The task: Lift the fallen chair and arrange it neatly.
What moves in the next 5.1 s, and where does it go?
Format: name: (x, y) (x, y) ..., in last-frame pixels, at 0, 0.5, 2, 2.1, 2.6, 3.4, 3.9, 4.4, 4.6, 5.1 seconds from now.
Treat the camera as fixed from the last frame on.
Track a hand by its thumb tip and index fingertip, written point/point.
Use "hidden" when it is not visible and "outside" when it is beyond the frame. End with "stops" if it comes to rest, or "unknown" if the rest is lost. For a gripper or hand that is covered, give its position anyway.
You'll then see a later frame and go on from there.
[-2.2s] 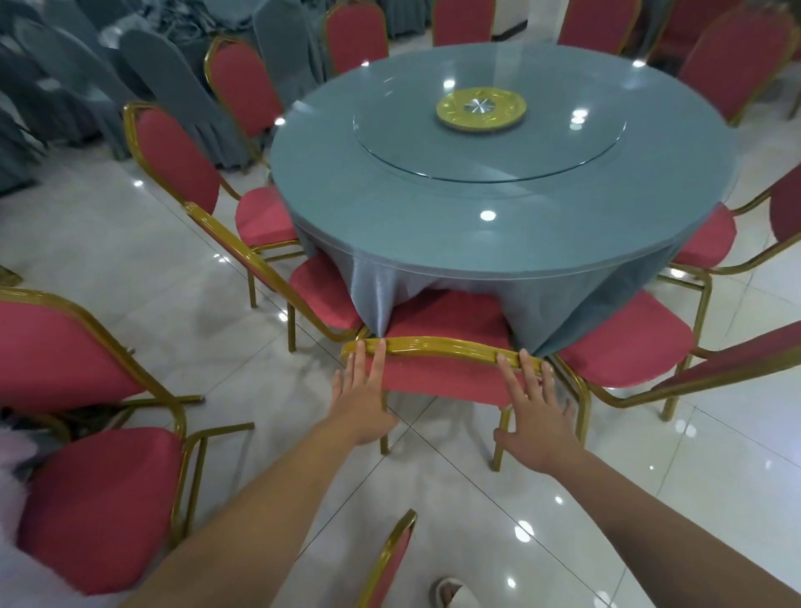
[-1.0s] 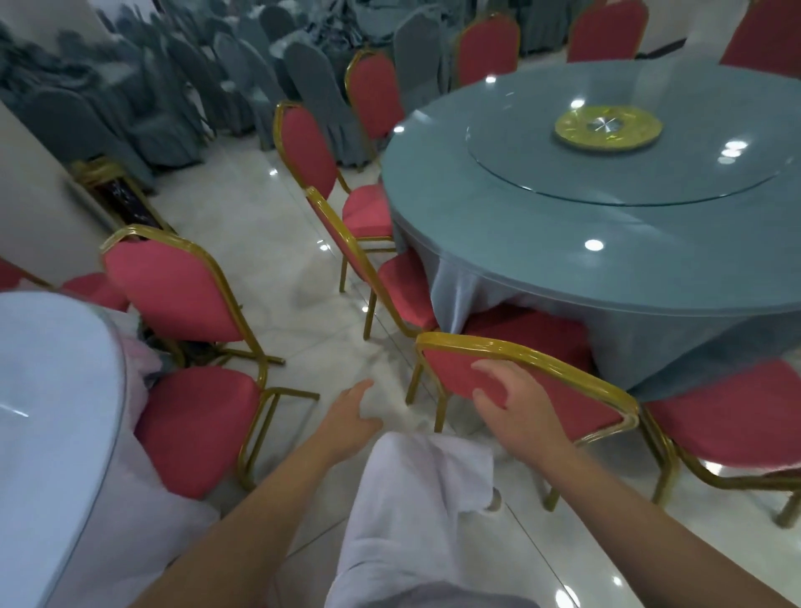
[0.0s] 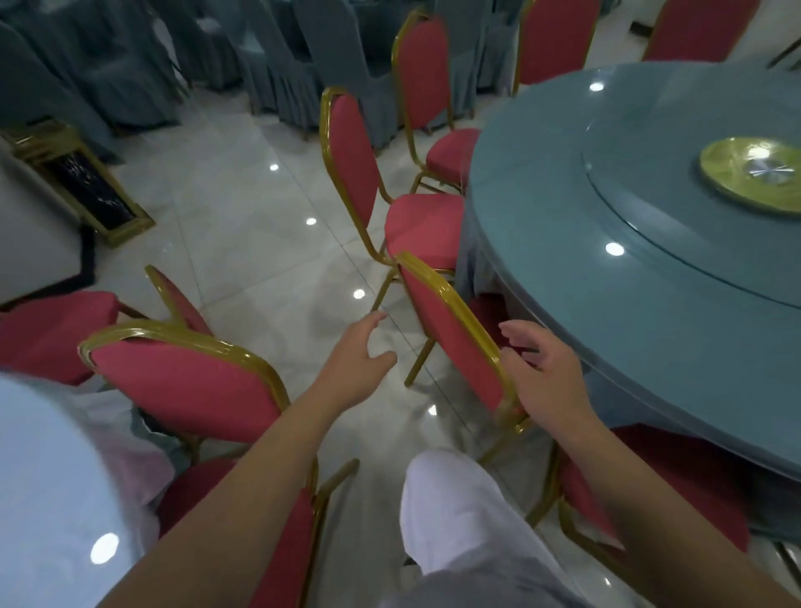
red chair with gold frame: (466, 338) (466, 338) (444, 336) (433, 342) (395, 348) (383, 284) stops
red chair with gold frame: (394, 203) (394, 203) (394, 203) (394, 203) (394, 203) (395, 186) (396, 195) stops
left hand: (393, 349)/(386, 309) (407, 224)/(417, 201) (370, 263)/(402, 279) (348, 263)/(381, 279) (308, 272)/(339, 286) (313, 88)/(344, 79) (326, 104)/(345, 90) (331, 93)/(344, 88) (331, 105)/(349, 103) (350, 95)/(350, 106)
right hand: (499, 347)/(493, 324) (465, 241)/(463, 228) (407, 300)/(409, 298) (380, 297)/(389, 296) (324, 306)/(340, 306) (310, 116)/(336, 116) (320, 127)/(319, 127) (309, 103)/(326, 119) (321, 121)/(332, 116) (324, 120)/(338, 120)

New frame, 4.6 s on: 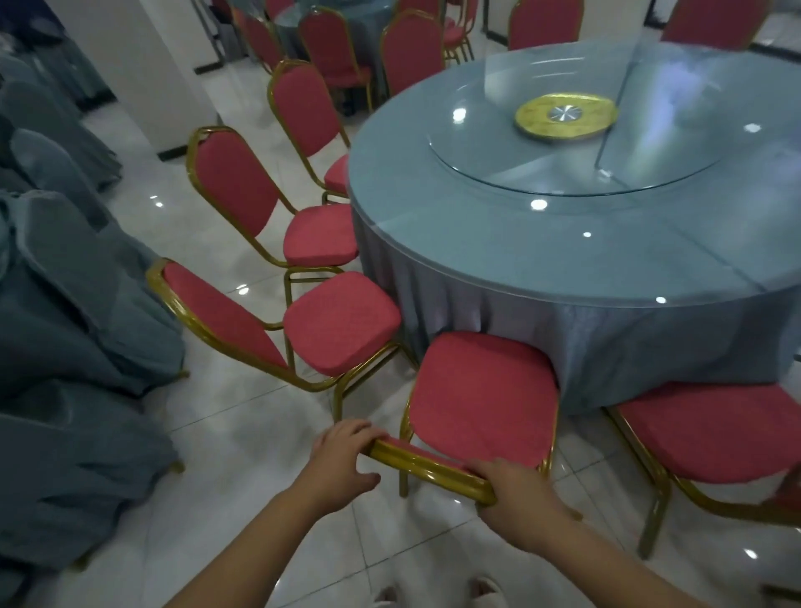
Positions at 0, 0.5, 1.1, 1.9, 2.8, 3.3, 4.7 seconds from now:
red chair with gold frame: (476, 414) (456, 414) (459, 397) stops
left hand: (380, 476)/(387, 432) (338, 431)/(362, 437) (366, 480)/(398, 431) outside outside outside outside
right hand: (480, 502)/(454, 472) (446, 496)/(432, 465) (401, 574)/(466, 548) outside outside outside outside

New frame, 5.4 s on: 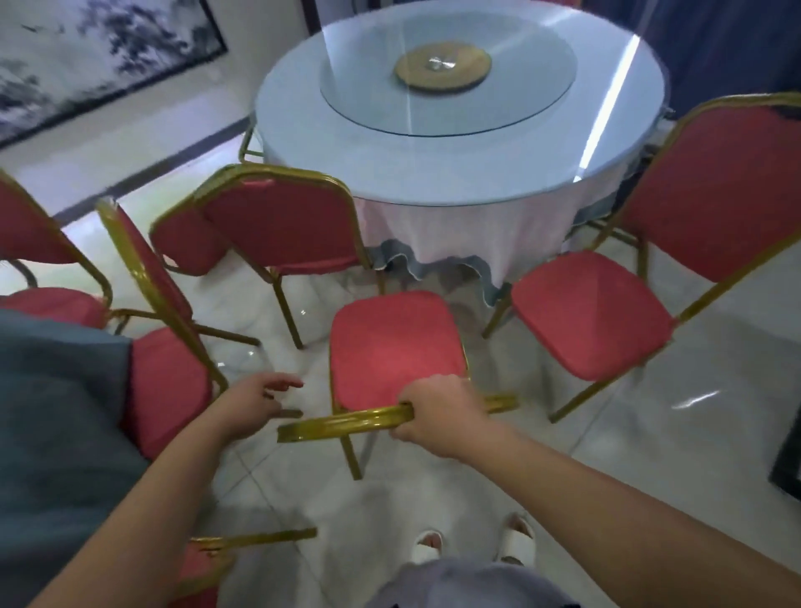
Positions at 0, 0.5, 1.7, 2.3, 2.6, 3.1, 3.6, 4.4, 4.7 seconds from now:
red chair with gold frame: (394, 364) (386, 379) stops
red chair with gold frame: hidden hidden (693, 172) (693, 172) (693, 172) (693, 172) (693, 172) (682, 168) (671, 185)
left hand: (276, 410)/(301, 386) (400, 372)/(413, 353) outside outside outside outside outside (788, 122)/(764, 123) (764, 144)/(750, 144)
right hand: (396, 425)/(408, 417) (504, 403)/(506, 393) outside outside outside outside outside outside/(785, 116) (768, 146)/(750, 146)

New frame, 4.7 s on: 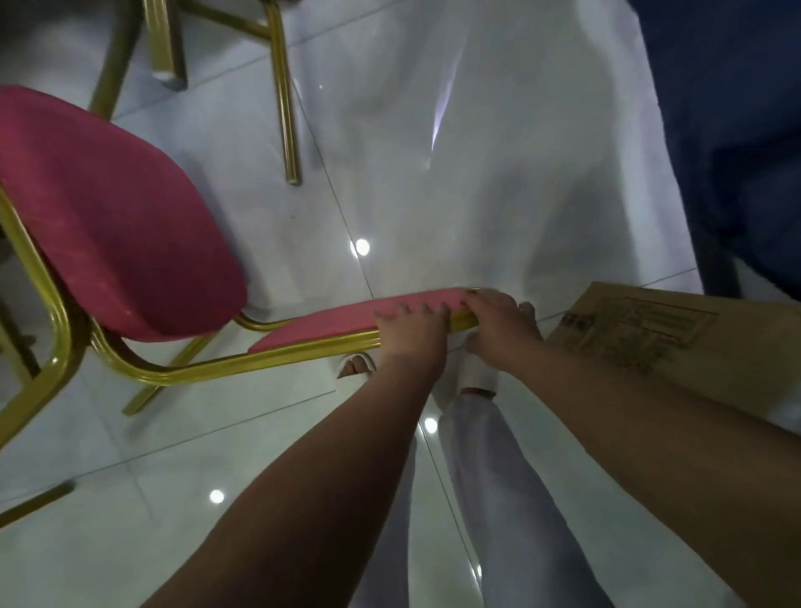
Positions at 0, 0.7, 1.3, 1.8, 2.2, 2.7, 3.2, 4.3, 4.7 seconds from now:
red chair with gold frame: (194, 295) (190, 320) (55, 414) outside outside outside stops
left hand: (423, 346)/(435, 308) (469, 464)/(483, 420) unknown
right hand: (472, 337)/(460, 299) (570, 449)/(604, 469) unknown

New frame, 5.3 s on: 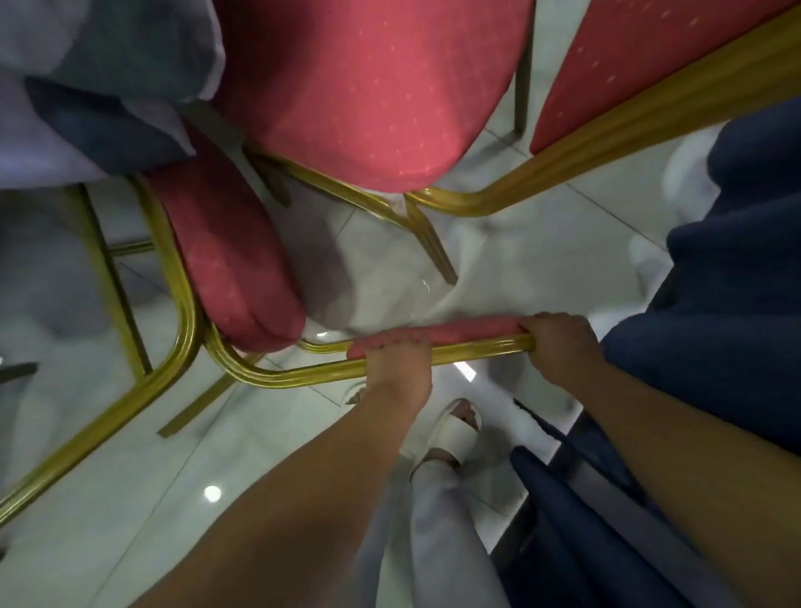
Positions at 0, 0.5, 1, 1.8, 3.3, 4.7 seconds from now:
red chair with gold frame: (275, 313) (219, 342) outside hidden hidden hidden
left hand: (406, 371)/(411, 337) (443, 457)/(453, 423) outside unknown
right hand: (534, 345)/(519, 333) (562, 458)/(556, 449) unknown

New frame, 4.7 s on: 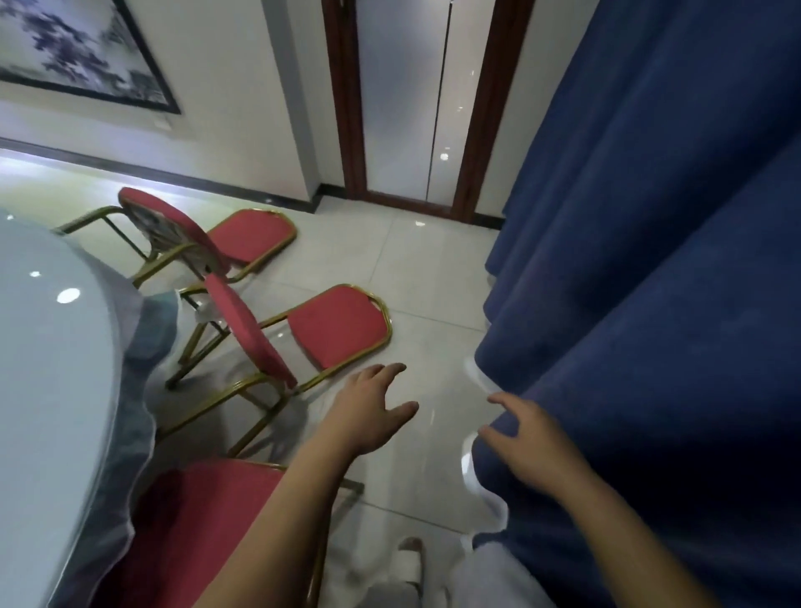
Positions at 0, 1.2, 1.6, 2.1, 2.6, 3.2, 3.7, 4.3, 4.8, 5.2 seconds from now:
red chair with gold frame: (290, 341) (290, 341) (290, 341) (290, 341) (290, 341) (325, 324) (328, 247) (282, 200) (268, 192) (268, 192)
left hand: (416, 401)/(402, 360) (307, 176)/(292, 177) (306, 198)/(290, 211) (403, 226)/(401, 241) (384, 307)/(386, 323) (376, 338)/(377, 335) (411, 255)/(417, 257) (356, 203)/(357, 209) (341, 165)/(343, 171) (308, 128)/(310, 135)
right hand: (483, 425)/(485, 392) (341, 144)/(337, 143) (306, 156)/(294, 163) (383, 182)/(374, 193) (355, 274)/(344, 278) (328, 284)/(336, 288) (358, 199)/(359, 200) (278, 135)/(285, 145) (311, 113)/(312, 122) (309, 90)/(309, 98)

